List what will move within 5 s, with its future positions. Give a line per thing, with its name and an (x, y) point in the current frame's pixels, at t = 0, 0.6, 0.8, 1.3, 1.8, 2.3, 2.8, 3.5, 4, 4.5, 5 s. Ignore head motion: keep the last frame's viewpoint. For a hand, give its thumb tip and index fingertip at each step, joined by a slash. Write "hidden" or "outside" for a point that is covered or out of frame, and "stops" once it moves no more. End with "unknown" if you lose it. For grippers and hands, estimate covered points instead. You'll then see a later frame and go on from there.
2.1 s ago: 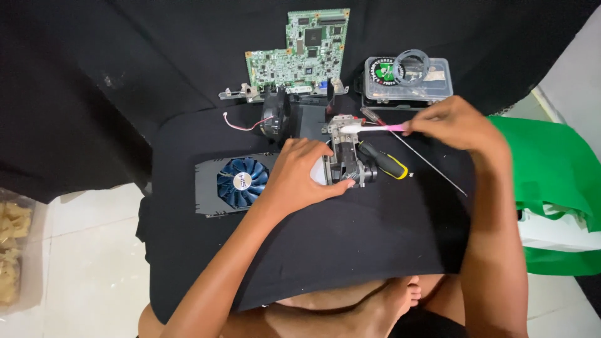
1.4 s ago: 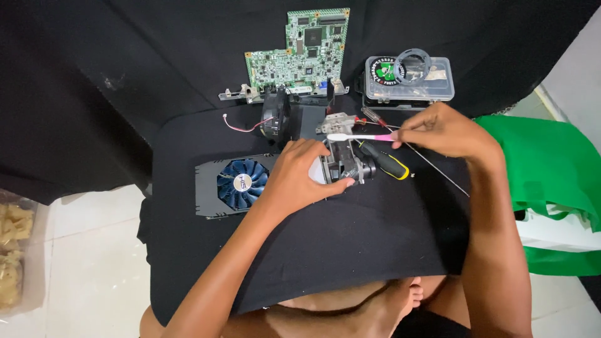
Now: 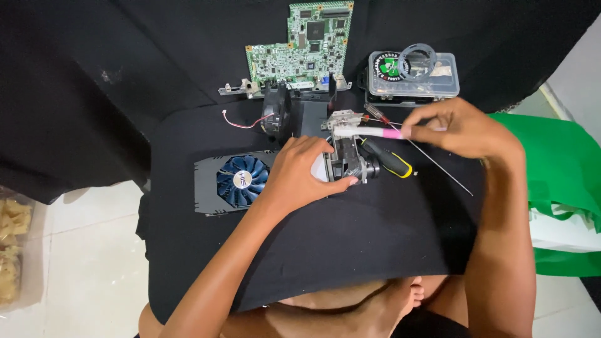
pink and white toothbrush: (391, 133) (389, 126) (390, 130) (389, 124) (391, 128) (386, 126) (376, 135) (373, 126) (380, 125) (392, 136) (387, 142)
right hand: (412, 136)/(401, 135) (406, 129)/(402, 124) (407, 131)/(403, 129) (406, 128)/(400, 123) (403, 131)/(402, 133) (402, 130)/(395, 130) (389, 136)/(384, 138) (389, 129)/(386, 127) (399, 125)/(394, 129) (401, 135)/(405, 143) (397, 141)/(400, 151)

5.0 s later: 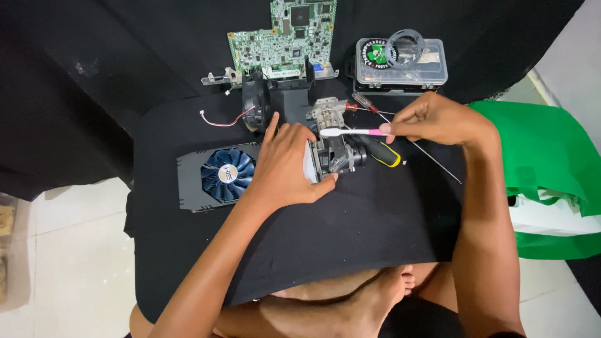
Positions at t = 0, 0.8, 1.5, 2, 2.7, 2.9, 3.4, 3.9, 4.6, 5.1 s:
pink and white toothbrush: (376, 132) (376, 147) (380, 146) (393, 138) (385, 104) (377, 110) (382, 108) (396, 123) (386, 118) (388, 121)
projector lens assembly with metal frame: (334, 144) (333, 144) (335, 144) (333, 142) (334, 144) (334, 143) (333, 143) (311, 122) (318, 124) (321, 122)
left hand: (331, 175)/(312, 143) (336, 184)/(311, 146) (333, 186)/(312, 143) (334, 184)/(313, 143) (337, 187)/(314, 146) (336, 186)/(313, 146) (334, 183)/(315, 143) (325, 155)/(300, 127) (330, 151)/(310, 139) (336, 151)/(312, 136)
right hand: (386, 131)/(389, 141) (388, 144)/(385, 144) (391, 144)/(393, 137) (412, 134)/(404, 120) (389, 69)/(385, 80) (380, 77)/(381, 89) (388, 86)/(381, 82) (362, 140)/(352, 111) (360, 102)/(353, 117) (354, 121)/(348, 98)

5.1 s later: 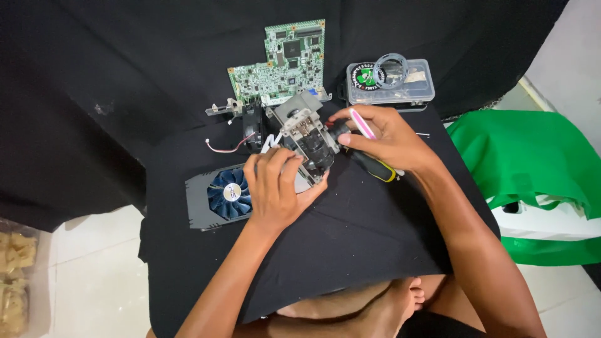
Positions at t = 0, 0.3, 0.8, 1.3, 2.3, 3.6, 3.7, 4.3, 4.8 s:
pink and white toothbrush: (373, 137) (369, 140) (362, 150) (390, 117) (336, 124) (352, 120) (341, 126) (358, 118) (352, 121)
projector lens assembly with metal frame: (311, 142) (318, 172) (327, 189) (312, 177) (301, 172) (308, 171) stops
left hand: (327, 167)/(302, 155) (243, 155)/(258, 135) (323, 168)/(320, 135) (299, 146)/(301, 126) (276, 139)/(290, 120) (270, 136)/(286, 125) (269, 133)/(294, 118) (271, 136)/(283, 134) (295, 139)/(294, 123)
right hand: (342, 139)/(335, 119) (346, 147)/(328, 128) (336, 169)/(322, 140) (402, 79)/(375, 77) (363, 102)/(345, 111) (381, 97)/(360, 106) (369, 103)/(348, 112) (388, 94)/(368, 105) (382, 97)/(362, 107)

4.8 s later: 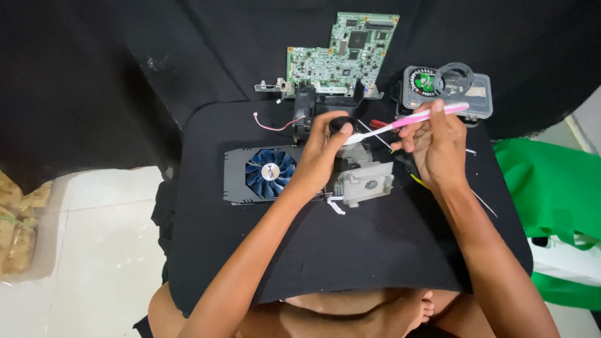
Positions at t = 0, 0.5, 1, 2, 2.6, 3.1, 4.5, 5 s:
pink and white toothbrush: (405, 122) (411, 118) (392, 126) (437, 108) (425, 108) (432, 108) (411, 116) (403, 125)
projector lens assembly with metal frame: (354, 165) (353, 167) (352, 168) (364, 160) (366, 158) (361, 155) (353, 151) (359, 152)
left hand: (348, 129)/(346, 113) (324, 120)/(328, 108) (338, 120)/(336, 108) (380, 153)/(356, 133) (377, 169)/(368, 144) (364, 161)/(353, 132) (366, 150)/(352, 121) (372, 157)/(364, 124)
right hand: (444, 103)/(417, 110) (444, 100)/(423, 108) (426, 105)/(406, 114) (477, 87)/(451, 93) (467, 95)/(451, 96) (473, 89)/(454, 96) (444, 95)/(425, 102) (430, 104)/(415, 106)

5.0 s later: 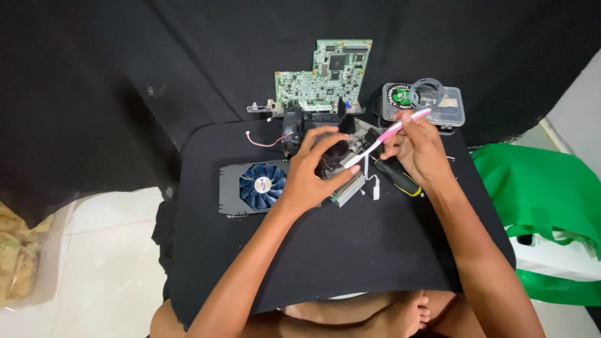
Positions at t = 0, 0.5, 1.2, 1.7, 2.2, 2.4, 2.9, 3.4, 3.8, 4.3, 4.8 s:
pink and white toothbrush: (387, 135) (398, 129) (393, 136) (392, 140) (394, 137) (397, 136) (382, 141) (394, 132) (386, 135) (389, 134) (392, 133)
projector lens assembly with metal frame: (345, 161) (343, 163) (332, 158) (331, 158) (328, 157) stops
left hand: (357, 166)/(348, 136) (354, 167)/(344, 148) (354, 165)/(333, 135) (351, 162)/(333, 128) (351, 158)/(329, 129) (352, 157)/(327, 130) (349, 154)/(321, 131) (345, 151)/(318, 133) (346, 153)/(325, 127) (345, 155)/(319, 133) (345, 154)/(323, 126)
right hand: (410, 116)/(396, 118) (421, 110)/(409, 115) (418, 116)/(403, 117) (412, 129)/(403, 129) (419, 118)/(401, 125) (423, 115)/(405, 122) (409, 122)/(391, 131) (426, 110)/(408, 120) (420, 113)/(400, 121) (424, 113)/(404, 117) (425, 114)/(407, 122)

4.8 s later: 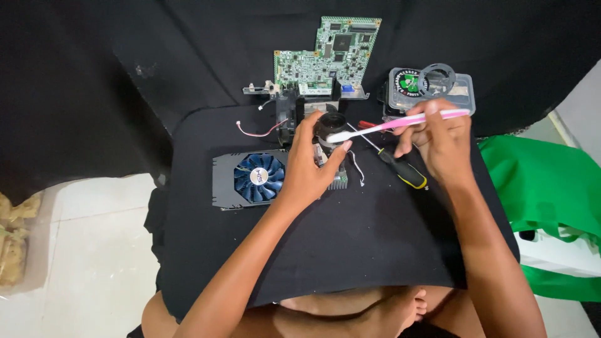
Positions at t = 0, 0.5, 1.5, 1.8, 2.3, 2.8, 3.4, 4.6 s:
pink and white toothbrush: (398, 123) (402, 119) (404, 113) (399, 114) (405, 126) (395, 159) (382, 160) (402, 138)
left hand: (348, 144)/(325, 113) (344, 142)/(325, 112) (344, 138)/(326, 116) (344, 141)/(328, 118) (343, 142)/(325, 123) (342, 141)/(323, 129) (345, 140)/(329, 126) (347, 149)/(325, 114)
right hand: (436, 102)/(415, 111) (437, 102)/(419, 109) (432, 106)/(421, 104) (426, 110)/(422, 112) (429, 105)/(416, 119) (405, 152)/(402, 165) (383, 153)/(387, 173) (433, 154)/(416, 135)

